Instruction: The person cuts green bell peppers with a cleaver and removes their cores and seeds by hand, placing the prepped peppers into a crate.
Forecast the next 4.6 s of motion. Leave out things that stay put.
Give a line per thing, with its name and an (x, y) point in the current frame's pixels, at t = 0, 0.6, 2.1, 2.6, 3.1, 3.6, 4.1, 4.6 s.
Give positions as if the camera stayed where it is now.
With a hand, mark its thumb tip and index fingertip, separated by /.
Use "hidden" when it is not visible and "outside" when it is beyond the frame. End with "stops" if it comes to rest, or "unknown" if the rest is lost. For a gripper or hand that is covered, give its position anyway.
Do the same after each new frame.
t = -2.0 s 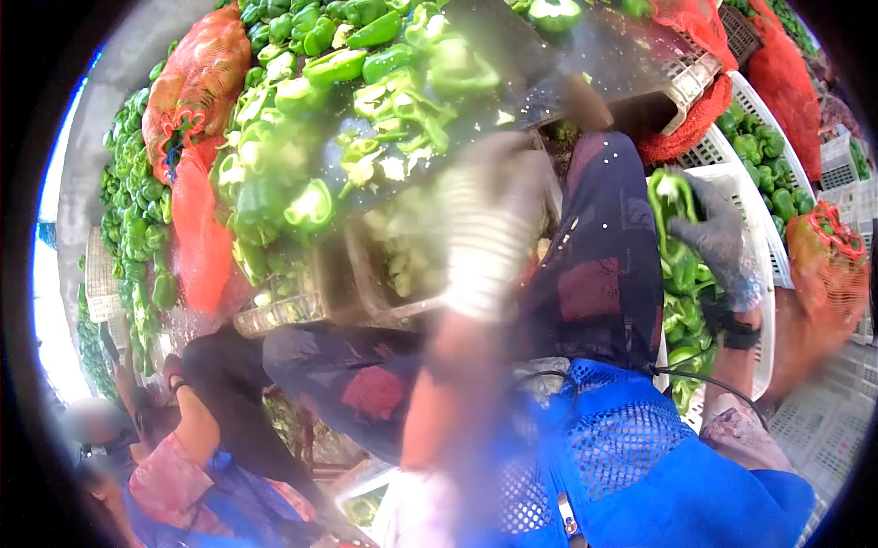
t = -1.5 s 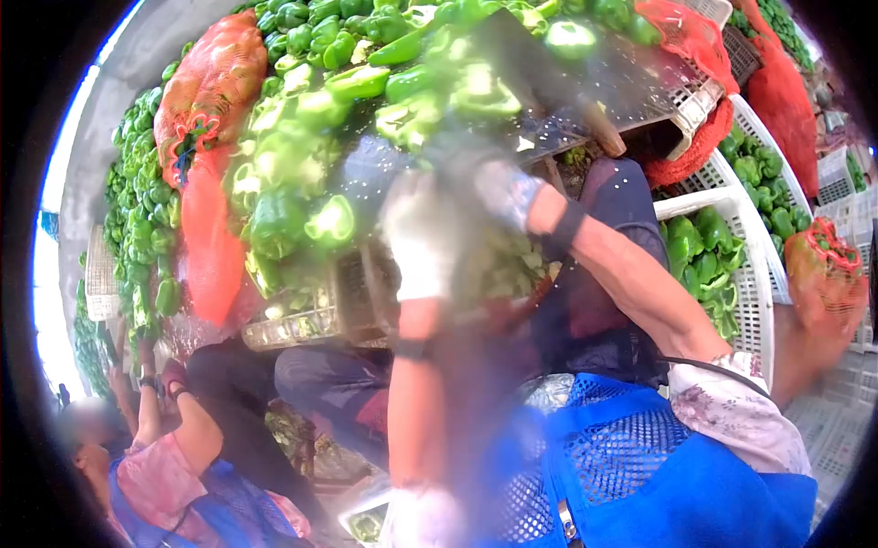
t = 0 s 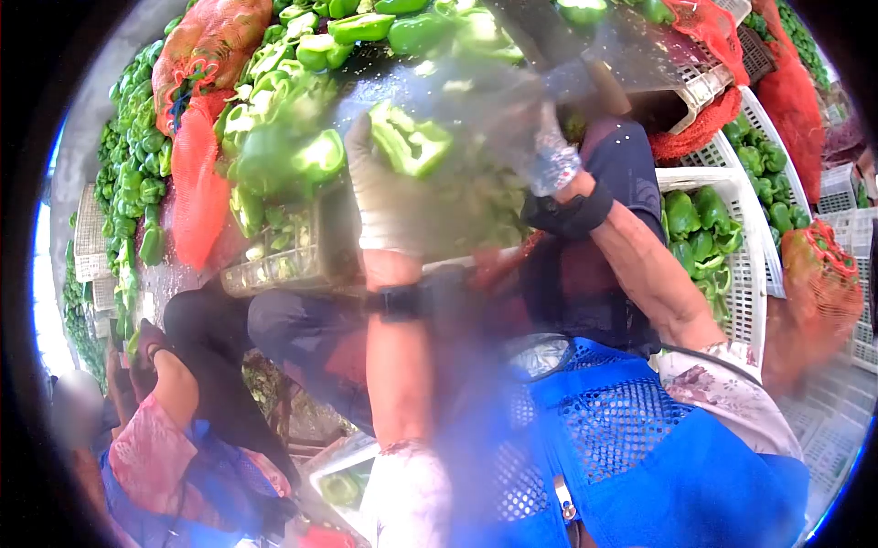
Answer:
green pepper half: (409, 140) (410, 146) (372, 147) (397, 152) (391, 162) (404, 190) (416, 220) (379, 202)
left hand: (360, 115)/(400, 102) (370, 134)/(404, 115) (349, 161)/(342, 154) (380, 159)/(376, 145) (358, 158)/(378, 137) (436, 205)/(417, 151) (436, 219)/(414, 169) (368, 197)/(364, 174)
right hand: (471, 97)/(458, 88) (447, 151)/(441, 157) (377, 170)/(381, 150) (398, 153)/(395, 142) (396, 185)/(399, 141) (404, 217)/(415, 200) (407, 221)/(416, 204) (416, 198)/(424, 170)

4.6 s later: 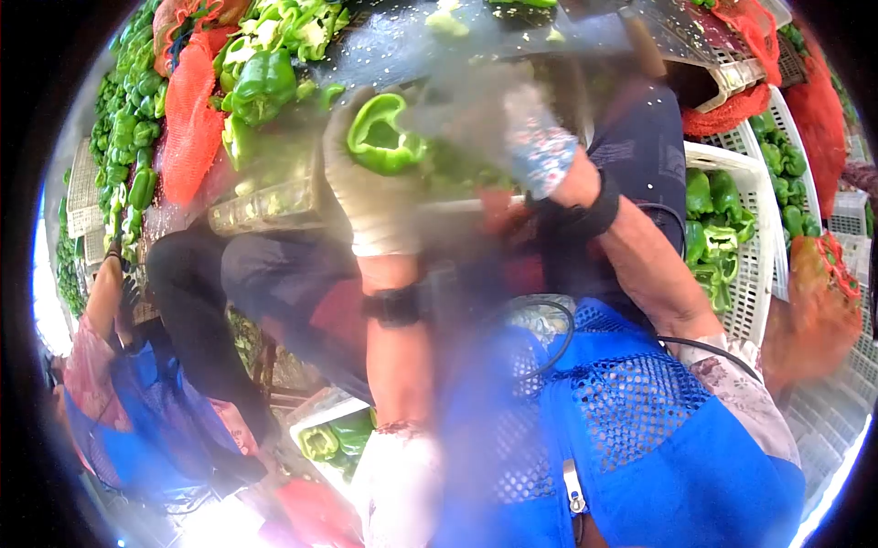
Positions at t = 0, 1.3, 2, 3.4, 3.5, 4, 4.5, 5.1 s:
cleaver with wooden handle: (620, 14) outside hidden (690, 26) stops
green pepper half: outside outside outside (369, 24) stops
left hand: (374, 119)/(372, 95) (548, 33)/(538, 23) outside (489, 11)/outside (489, 10)/outside (485, 10)/outside (486, 9)/outside outside
right hand: (429, 123)/(440, 96) (691, 37)/(695, 27) outside outside outside outside outside outside

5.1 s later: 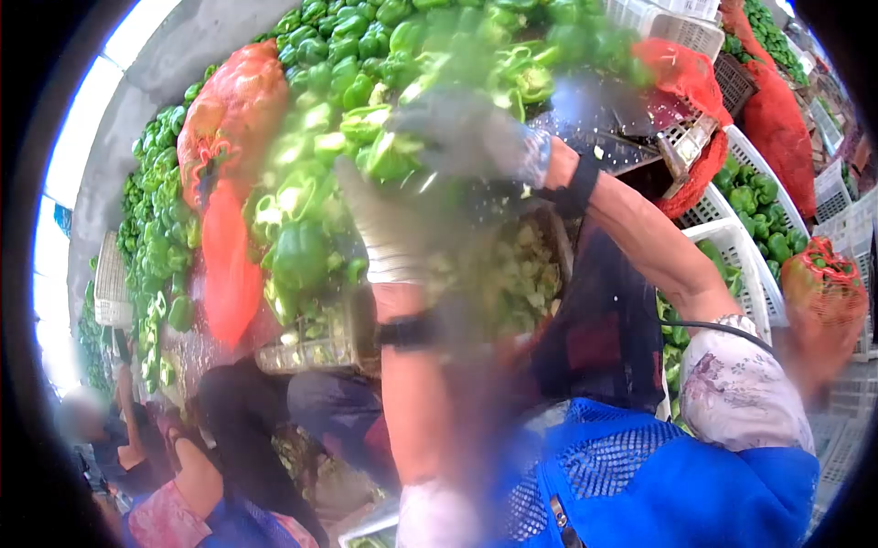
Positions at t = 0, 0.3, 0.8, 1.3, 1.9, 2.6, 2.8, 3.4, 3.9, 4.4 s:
green pepper half: (391, 159) (398, 232) (416, 272) (404, 278) (396, 291) (415, 283) (420, 272) (388, 268) (420, 299) (634, 238)
left hand: (346, 157)/(400, 142) (356, 229)/(401, 191) (384, 284)/(406, 254) (374, 288)/(393, 255) (360, 299)/(379, 274) (383, 290)/(392, 256) (384, 289)/(390, 258) (357, 296)/(384, 259) (370, 299)/(403, 268) (352, 215)/(348, 214)
right hand: (422, 145)/(396, 119) (427, 232)/(398, 204) (416, 266)/(399, 246) (419, 302)/(406, 275) (455, 258)/(446, 240) (463, 278)/(449, 240) (476, 257)/(470, 214) (420, 305)/(397, 262) (433, 335)/(413, 293) (620, 255)/(610, 215)

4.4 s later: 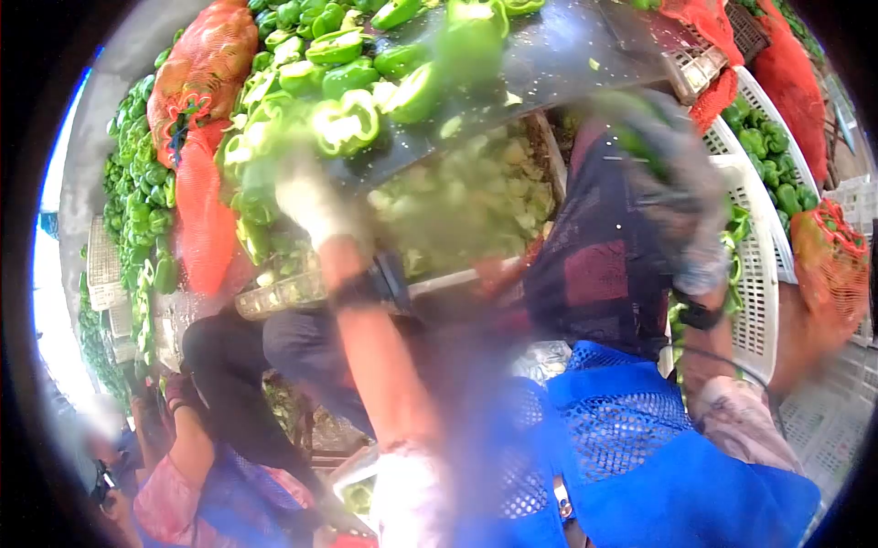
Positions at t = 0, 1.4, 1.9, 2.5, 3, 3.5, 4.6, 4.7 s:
green pepper half: (344, 123) (390, 170) (395, 222) (391, 235) (397, 209) (416, 191) hidden hidden
green pepper half: (414, 93) (414, 93) (414, 93) (414, 93) (414, 93) (414, 93) (425, 126) (423, 144)
left hand: (310, 133)/(309, 135) (355, 191)/(360, 160) (345, 214)/(371, 190) (356, 229)/(378, 199) (338, 214)/(344, 186) (300, 235)/(335, 194) (452, 161)/(419, 116) (453, 178)/(397, 131)
right hand: (621, 161)/(608, 112) (401, 212)/(392, 172) (400, 239)/(394, 207) (433, 234)/(410, 229) (419, 206)/(405, 166) (413, 192)/(404, 161) (447, 131)/(442, 97) (423, 135)/(415, 104)

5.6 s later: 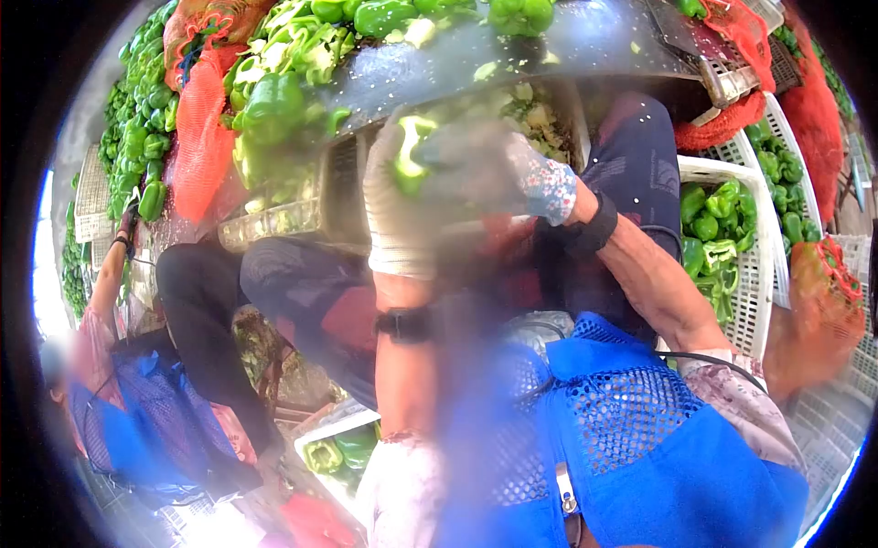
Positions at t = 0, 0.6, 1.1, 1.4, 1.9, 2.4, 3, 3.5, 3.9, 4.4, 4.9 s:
green pepper half: (416, 153) (426, 162) (421, 158) (416, 167) (405, 169) (523, 41) (663, 123) (727, 186) stops
green bell pepper: (274, 108) (274, 108) (274, 108) (274, 108) (274, 108) (274, 108) (309, 82) (345, 60) (349, 65) (372, 60) (393, 125)
left hand: (392, 131)/(420, 107) (406, 141)/(428, 115) (445, 155)/(403, 98) (400, 143)/(408, 116) (364, 156)/(381, 128) (330, 83)/(344, 63) (310, 83)/(276, 56) (366, 75)/(333, 34) (371, 73)/(333, 45) (346, 40)/(352, 32) (341, 113)/(369, 95)
right hand: (451, 188)/(419, 182) (443, 191)/(430, 168) (436, 173)/(412, 163) (436, 182)/(409, 162) (489, 135)/(479, 89) (463, 121)/(457, 74) (674, 80)/(685, 44) (479, 5)/outside (351, 51)/(365, 34) (368, 43)/(371, 4) (398, 64)/(378, 60)

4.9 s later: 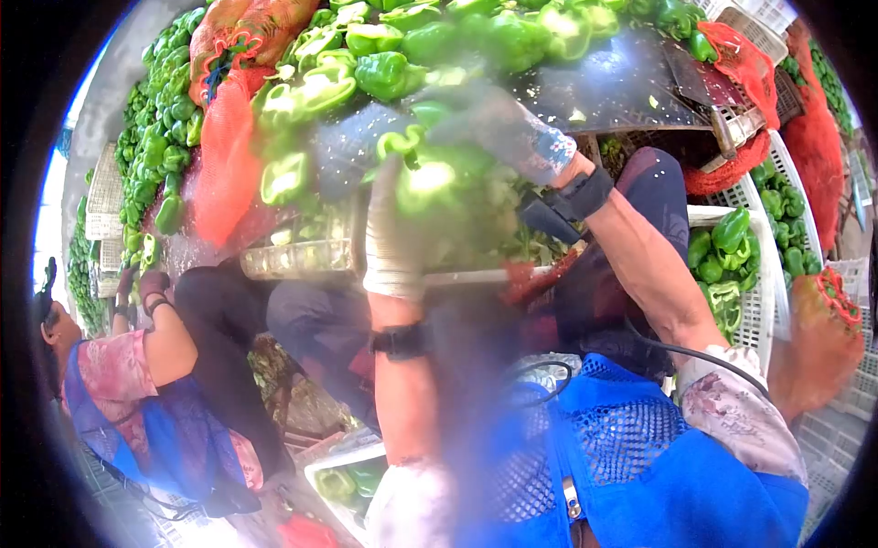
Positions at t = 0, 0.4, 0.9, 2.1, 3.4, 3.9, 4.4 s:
green bell pepper: (428, 178) (408, 215) (370, 231) (425, 212) (398, 211) (422, 181) (626, 134)
green pepper half: (439, 115) (468, 84) (482, 87) stops
left hand: (383, 166)/(406, 146) (357, 215)/(381, 183) (324, 242)/(348, 210) (379, 209)/(410, 182) (366, 199)/(395, 163) (374, 178)/(399, 148) (325, 132)/(341, 126)
right hand: (441, 124)/(422, 117) (445, 77)/(437, 56) (424, 196)/(398, 183) (509, 170)/(507, 157) (436, 222)/(433, 166) (434, 198)/(430, 117) (622, 151)/(639, 99)

